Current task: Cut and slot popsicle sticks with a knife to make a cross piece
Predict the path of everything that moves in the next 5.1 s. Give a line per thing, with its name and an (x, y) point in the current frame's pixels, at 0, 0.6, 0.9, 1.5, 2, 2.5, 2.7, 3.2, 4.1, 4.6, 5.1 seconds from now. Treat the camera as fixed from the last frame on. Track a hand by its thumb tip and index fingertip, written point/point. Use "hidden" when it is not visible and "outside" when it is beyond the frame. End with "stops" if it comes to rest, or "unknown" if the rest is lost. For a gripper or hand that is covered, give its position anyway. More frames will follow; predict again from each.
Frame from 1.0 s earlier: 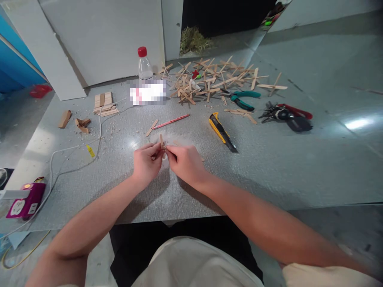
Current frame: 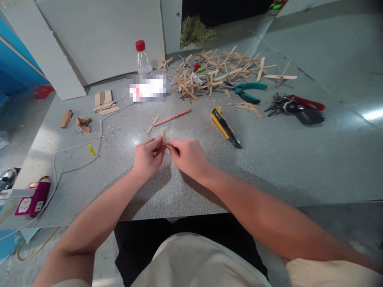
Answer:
wooden popsicle-stick cross piece: (165, 142) (162, 142) (161, 142) (162, 142) (163, 143) (165, 151) (168, 153) (168, 153) (168, 154) stops
left hand: (162, 148)/(167, 145) (164, 146)/(161, 141) (164, 146)/(159, 140) (163, 147)/(164, 141) (161, 147)/(167, 140) (169, 155)/(167, 150) (172, 157)/(169, 154) (174, 156)/(170, 154) (172, 158)/(169, 156) (173, 158)/(170, 156) (175, 161)/(171, 159)
right hand: (169, 147)/(170, 156) (168, 147)/(167, 148) (168, 148)/(165, 148) (168, 147)/(171, 155) (169, 148)/(167, 151) (171, 155)/(171, 161) (173, 156)/(177, 166) (172, 156)/(173, 165) stops

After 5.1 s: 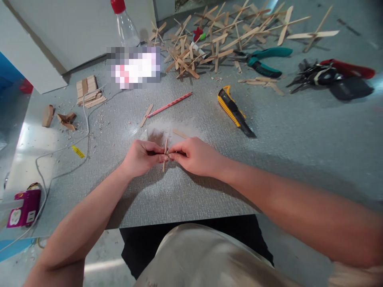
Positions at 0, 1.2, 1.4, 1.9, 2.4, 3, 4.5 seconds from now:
wooden popsicle-stick cross piece: (166, 154) (164, 151) (168, 148) (172, 155) (170, 158) (156, 145) (167, 161)
left hand: (172, 160)/(167, 157) (162, 152)/(161, 153) (167, 157)/(164, 151) (167, 162)/(165, 159) (165, 161)/(162, 163) (153, 153)/(148, 153) (168, 160)/(165, 162)
right hand: (170, 155)/(171, 164) (170, 154)/(163, 157) (171, 153)/(164, 155) (174, 154)/(166, 158) (175, 155)/(164, 161) (182, 151)/(163, 152) (170, 157)/(181, 160)

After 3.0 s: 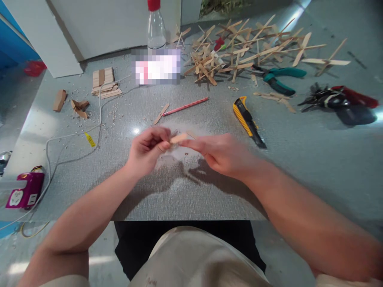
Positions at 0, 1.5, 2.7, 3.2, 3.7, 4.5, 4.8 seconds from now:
wooden popsicle-stick cross piece: (176, 140) (186, 157) (184, 150) (183, 151) (189, 144) (183, 148) (183, 148)
left hand: (176, 147)/(169, 147) (188, 155)/(181, 159) (173, 146)/(174, 145) (176, 149)/(178, 149) (172, 145)/(174, 146) (180, 150)/(179, 151) (179, 149)/(178, 151)
right hand: (199, 150)/(181, 148) (193, 152)/(199, 158) (189, 162)/(190, 161) (181, 162)/(183, 158) (187, 151)/(187, 147) (179, 158)/(184, 153) (179, 159)/(186, 155)

